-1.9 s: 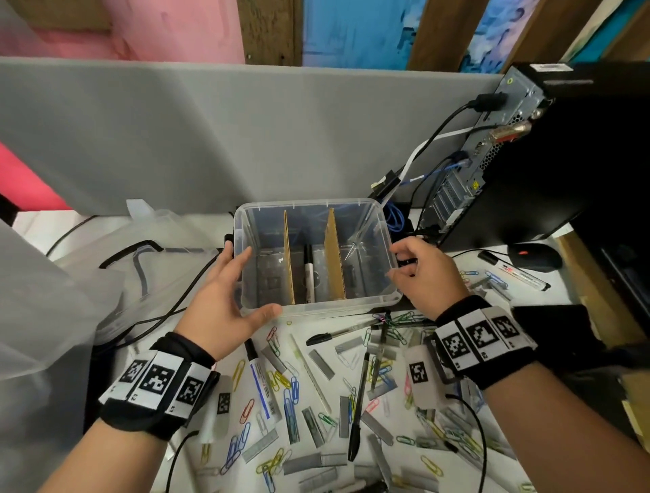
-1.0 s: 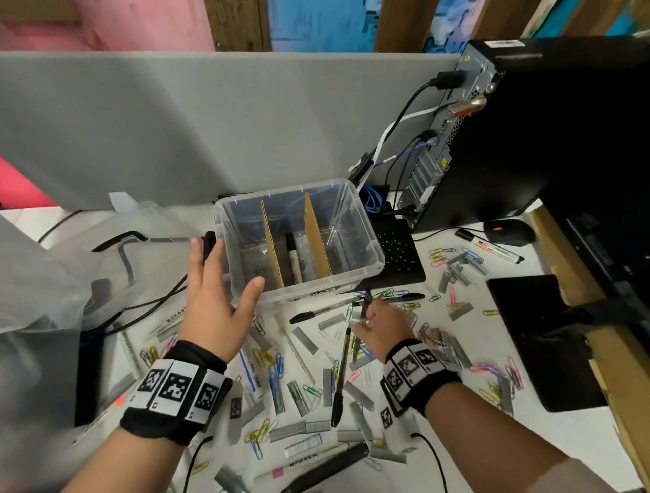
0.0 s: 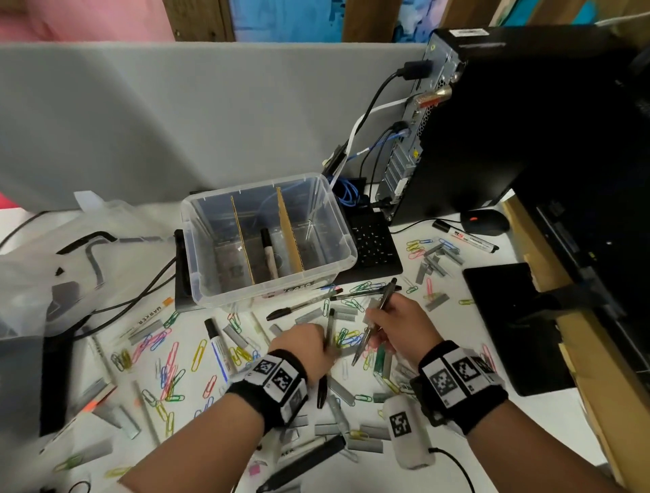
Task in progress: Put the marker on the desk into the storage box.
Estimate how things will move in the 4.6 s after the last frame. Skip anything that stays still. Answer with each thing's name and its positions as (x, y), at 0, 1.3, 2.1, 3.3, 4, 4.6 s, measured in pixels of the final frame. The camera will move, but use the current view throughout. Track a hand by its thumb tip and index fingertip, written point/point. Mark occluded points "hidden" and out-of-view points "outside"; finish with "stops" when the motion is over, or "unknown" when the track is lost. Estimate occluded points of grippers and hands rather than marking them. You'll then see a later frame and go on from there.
clear plastic storage box with cardboard dividers: (268, 240) (268, 240) (268, 240) (286, 245) (262, 247) (263, 226)
dark gel pen: (374, 321) (390, 322) (368, 290) (314, 194) hidden hidden
slim black capped pen: (326, 358) (368, 300) (338, 270) hidden hidden hidden
left hand: (334, 342)/(321, 346) (287, 327)/(300, 305) (314, 290)/(295, 265) (279, 201)/(266, 196) (196, 234)/(208, 213) (189, 201)/(202, 177)
right hand: (366, 311)/(371, 315) (367, 321)/(377, 323) (336, 291)/(329, 289) (305, 191)/(323, 171) (285, 213)/(288, 208) (316, 208)/(313, 212)

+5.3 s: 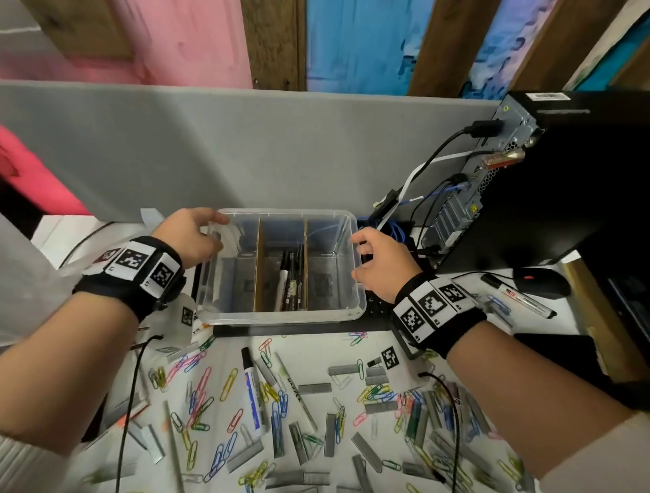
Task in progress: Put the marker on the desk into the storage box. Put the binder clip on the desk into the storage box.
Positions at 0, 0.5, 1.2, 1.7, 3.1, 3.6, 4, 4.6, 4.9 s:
pink and blue paper clips: hidden hidden hidden (338, 362) (250, 296) (237, 310) (237, 310) (237, 310) hidden
yellow paper clip: hidden hidden hidden hidden hidden (269, 404) (269, 404) (269, 404) (262, 388)
left hand: (216, 240)/(231, 223) (219, 255)/(222, 227) (215, 358)/(224, 356) (273, 369)/(281, 333) (270, 377)/(269, 353) (271, 371)/(278, 361) (263, 373)/(264, 371) (266, 379)/(260, 387) (270, 405)/(271, 402)
right hand: (355, 270)/(349, 237) (393, 296)/(388, 302) (368, 357)/(348, 338) (356, 349)/(341, 338) (246, 284)/(244, 271) (282, 346)/(279, 353) (288, 391)/(281, 377) (288, 393)/(279, 381) (289, 396)/(285, 390)

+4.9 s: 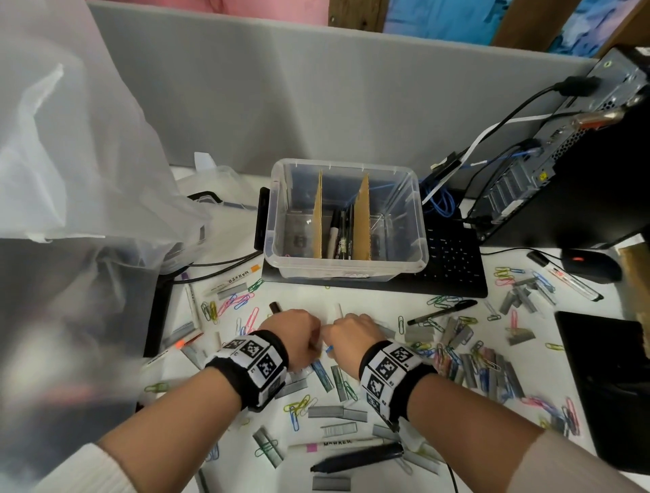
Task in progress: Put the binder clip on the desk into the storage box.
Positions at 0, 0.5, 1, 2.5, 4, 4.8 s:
blue paper clip: (329, 350) (328, 353) (325, 290) hidden hidden hidden
yellow paper clip: (310, 330) (303, 301) (294, 267) (307, 244) stops
gray staple strip: (360, 336) (360, 336) (360, 336) (360, 336) (389, 304) (370, 285)
left hand: (314, 346)/(315, 344) (313, 348)/(314, 346) (286, 269)/(290, 266) (347, 334)/(353, 318) (390, 320)/(384, 293) (370, 289)/(360, 269)
right hand: (332, 340)/(327, 336) (335, 344)/(327, 336) (322, 293)/(325, 291) (386, 341)/(383, 338) (384, 317)/(384, 312) (354, 323)/(362, 282)

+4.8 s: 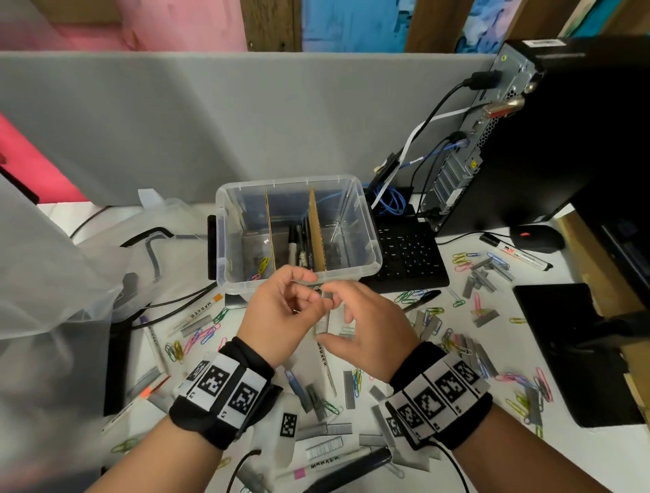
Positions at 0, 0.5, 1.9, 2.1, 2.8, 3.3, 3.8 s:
gray staple strip: (326, 296) (359, 279) (293, 271) (287, 264) (295, 277) (285, 288) (275, 261)
left hand: (329, 300)/(316, 281) (265, 268)/(284, 294) (270, 246)/(266, 258) (286, 255)/(285, 268) (275, 252)/(271, 257) (260, 254)/(246, 239) (277, 258)/(277, 270)
right hand: (316, 337)/(319, 294) (349, 297)/(352, 258) (293, 291)/(280, 259) (287, 283)/(275, 254) (297, 293)/(297, 266) (284, 306)/(280, 282) (270, 281)/(259, 242)

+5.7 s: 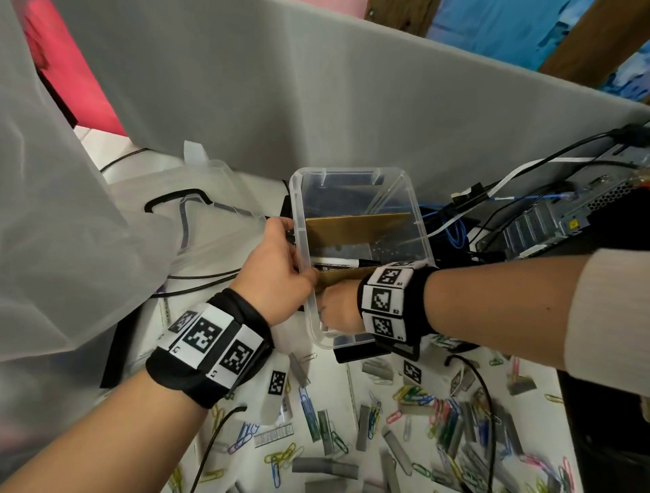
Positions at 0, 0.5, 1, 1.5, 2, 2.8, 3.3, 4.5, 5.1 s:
gray staple strip: (363, 428) (363, 428) (363, 428) (363, 428) (363, 428) (367, 433) (383, 414) (364, 419) (360, 410)
gray staple strip: (299, 370) (299, 370) (299, 370) (299, 370) hidden hidden (309, 377) (355, 413) (361, 415)
left hand: (315, 266)/(303, 225) (317, 266)/(303, 224) (316, 265)/(301, 223) (318, 262)/(295, 225) (312, 378)/(313, 369) (304, 376)/(300, 346) (304, 388)/(312, 357) (354, 401)/(354, 388) (361, 410)/(364, 382)

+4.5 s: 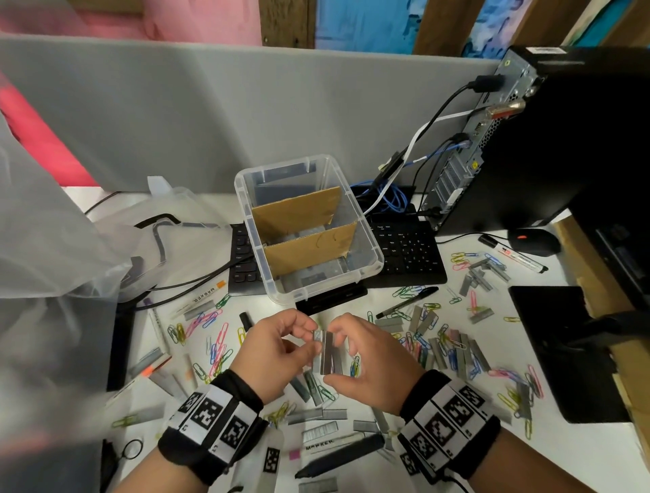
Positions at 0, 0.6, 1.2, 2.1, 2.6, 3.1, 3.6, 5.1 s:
gray staple strip: (327, 353) (324, 347) (325, 327) (322, 305) (315, 293) (307, 281) (294, 270) hidden
gray staple strip: (318, 349) (322, 347) (324, 327) (321, 305) (315, 293) (307, 281) (294, 270) hidden
left hand: (319, 343)/(316, 332) (324, 347)/(323, 325) (328, 326)/(326, 307) (322, 297)/(323, 279) (312, 287)/(314, 266) (302, 274)/(303, 254) (293, 268)/(274, 241) (268, 255)/(258, 245)
right hand: (324, 375)/(324, 331) (317, 371)/(326, 330) (320, 351)/(326, 312) (313, 332)/(319, 284) (307, 317)/(311, 276) (297, 306)/(298, 258) (298, 293)/(280, 254) (298, 290)/(296, 290)

